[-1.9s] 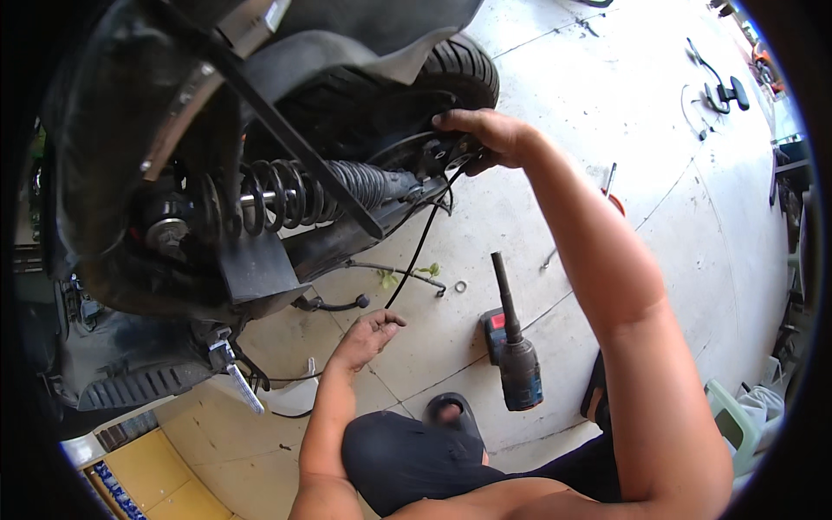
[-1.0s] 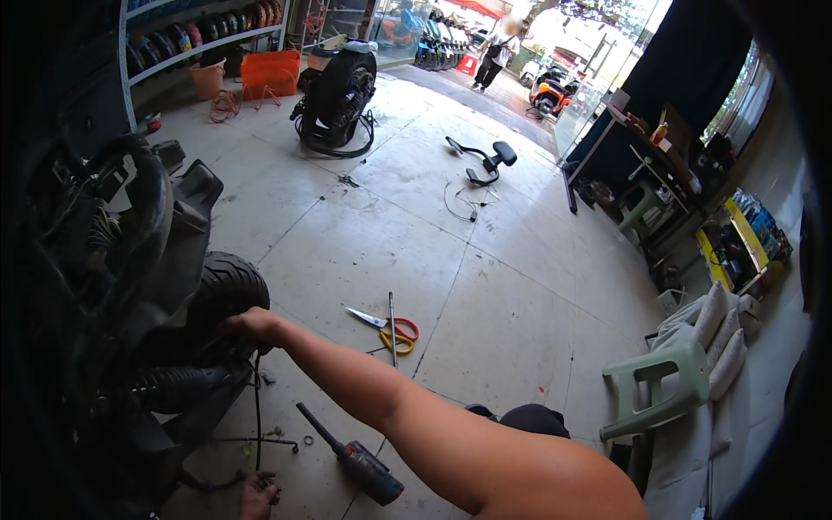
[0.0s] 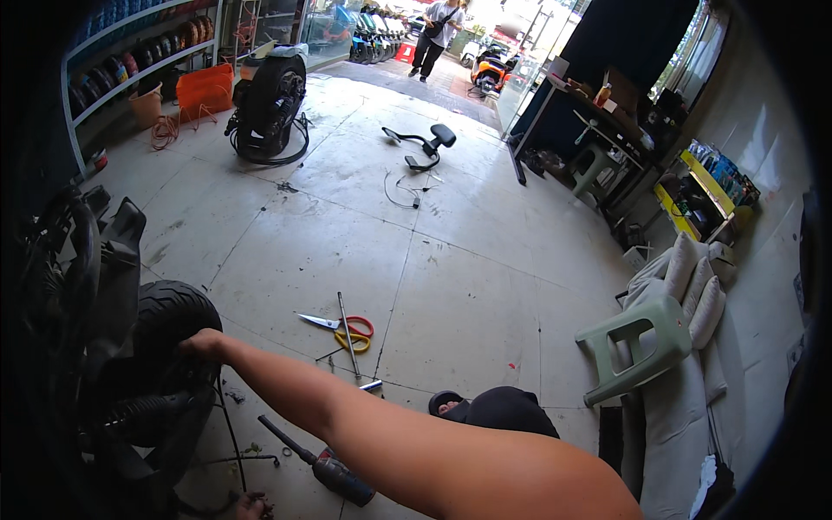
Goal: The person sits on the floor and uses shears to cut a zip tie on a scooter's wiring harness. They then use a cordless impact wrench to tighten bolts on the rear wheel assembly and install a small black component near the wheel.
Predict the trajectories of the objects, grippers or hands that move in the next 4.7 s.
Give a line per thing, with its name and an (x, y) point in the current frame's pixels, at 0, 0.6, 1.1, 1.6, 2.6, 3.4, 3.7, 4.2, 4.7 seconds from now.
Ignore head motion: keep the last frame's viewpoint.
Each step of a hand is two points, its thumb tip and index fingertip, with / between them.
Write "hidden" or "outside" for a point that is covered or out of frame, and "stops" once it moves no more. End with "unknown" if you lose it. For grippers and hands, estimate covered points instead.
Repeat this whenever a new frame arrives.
blue and grey cordless impact wrench: (335, 473) (335, 473) (332, 466) (323, 453) (292, 445) (273, 448) (284, 431) (280, 438) (281, 438)
black brake hose: (233, 435) (220, 427) (234, 441) (248, 454) stops
gold bolt: hidden hidden (231, 404) (182, 388) (191, 372) stops
left hand: (258, 500)/(262, 494) (237, 460)/(241, 460) (221, 398)/(239, 402) (187, 396)/(202, 395) (199, 383)/(202, 371) (201, 383)/(207, 372) (206, 374)/(211, 369) stops
right hand: (177, 351)/(190, 353) (404, 446)/(374, 427) (330, 484)/(322, 462) (325, 489)/(310, 464) (290, 464)/(282, 445) (286, 451)/(273, 431) (286, 459)/(274, 443) (285, 451)/(278, 440) (285, 456)/(278, 438)

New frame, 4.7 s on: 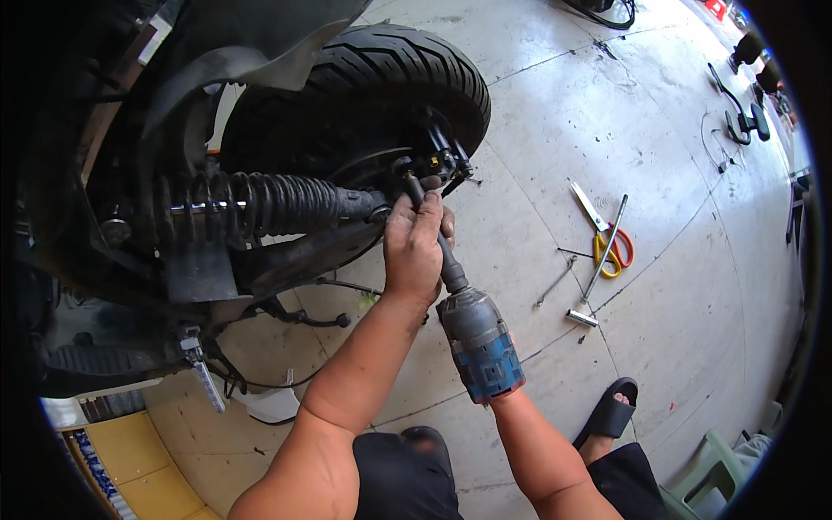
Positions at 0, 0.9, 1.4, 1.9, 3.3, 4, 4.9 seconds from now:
blue and grey cordless impact wrench: (474, 333) (524, 387) (509, 382) (486, 344) (468, 309) (479, 311) (477, 307)
gold bolt: hidden (441, 287) (438, 233) (447, 202) hidden hidden hidden
left hand: (433, 194)/(444, 185) (434, 271)/(443, 269) (445, 224)/(454, 231) (439, 212)/(452, 205) (448, 174)/(445, 154) (458, 185)/(450, 163) (471, 190)/(443, 165)
right hand: (448, 337)/(458, 312) (493, 387)/(495, 374) (497, 393)/(495, 370) (477, 365)/(480, 344) (437, 336)/(446, 318) (447, 331)/(449, 313) (446, 329)/(450, 309)

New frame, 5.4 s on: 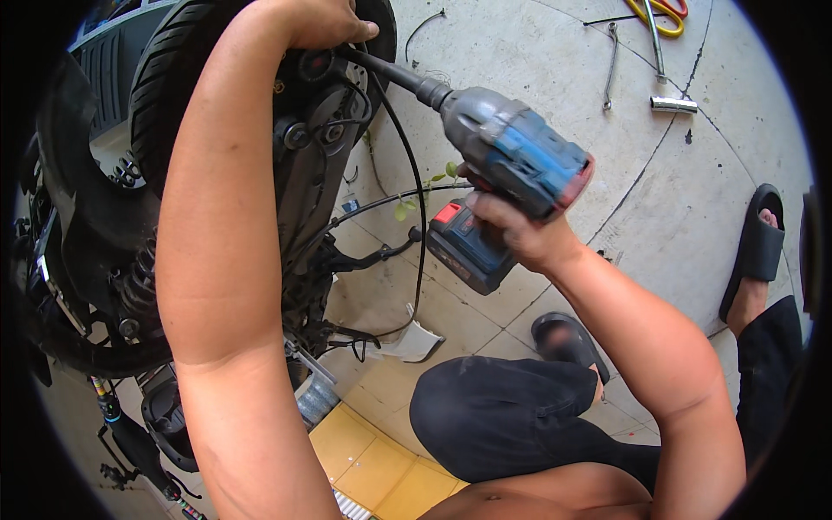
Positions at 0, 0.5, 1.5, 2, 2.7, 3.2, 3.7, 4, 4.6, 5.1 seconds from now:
blue and grey cordless impact wrench: (504, 152) (509, 153) (498, 206) (482, 206) (484, 199) (480, 198) (600, 183) (577, 179) hidden hidden
left hand: (376, 34)/(335, 40) (383, 22)/(340, 34) (317, 98)/(325, 72) (307, 104)/(326, 68) (306, 98)/(330, 67) (305, 102)/(333, 71) (541, 50)/(534, 35) (516, 124)/(484, 97) unknown
right hand: (475, 203)/(469, 176) (481, 203)/(472, 167) (497, 217)/(494, 177) (518, 165)/(496, 132) (495, 215)/(489, 162) (491, 206)/(477, 149) (587, 199)/(584, 161) (596, 216)/(592, 153) unknown

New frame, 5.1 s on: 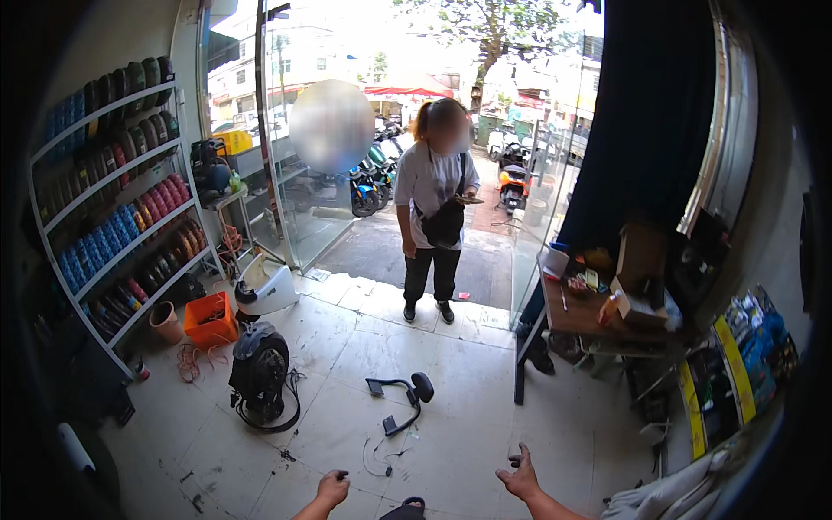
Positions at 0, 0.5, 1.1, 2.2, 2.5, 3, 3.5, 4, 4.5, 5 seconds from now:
left hand: (348, 479)/(346, 473) (455, 339)/(454, 337) (445, 272)/(444, 274) (426, 236)/(426, 240) (427, 223)/(426, 226) (436, 202)/(434, 205) (440, 192)/(439, 194) (434, 194)/(432, 196) (452, 160)/(451, 161) (441, 156)/(440, 158)
right hand: (497, 472)/(524, 444) (521, 343)/(538, 328) (501, 252)/(505, 250) (532, 144)/(540, 142) (542, 147)/(550, 144) (505, 158)/(506, 161) (499, 163)/(497, 167) (487, 164)/(486, 166) (487, 171)/(487, 174) (464, 173)/(463, 174)

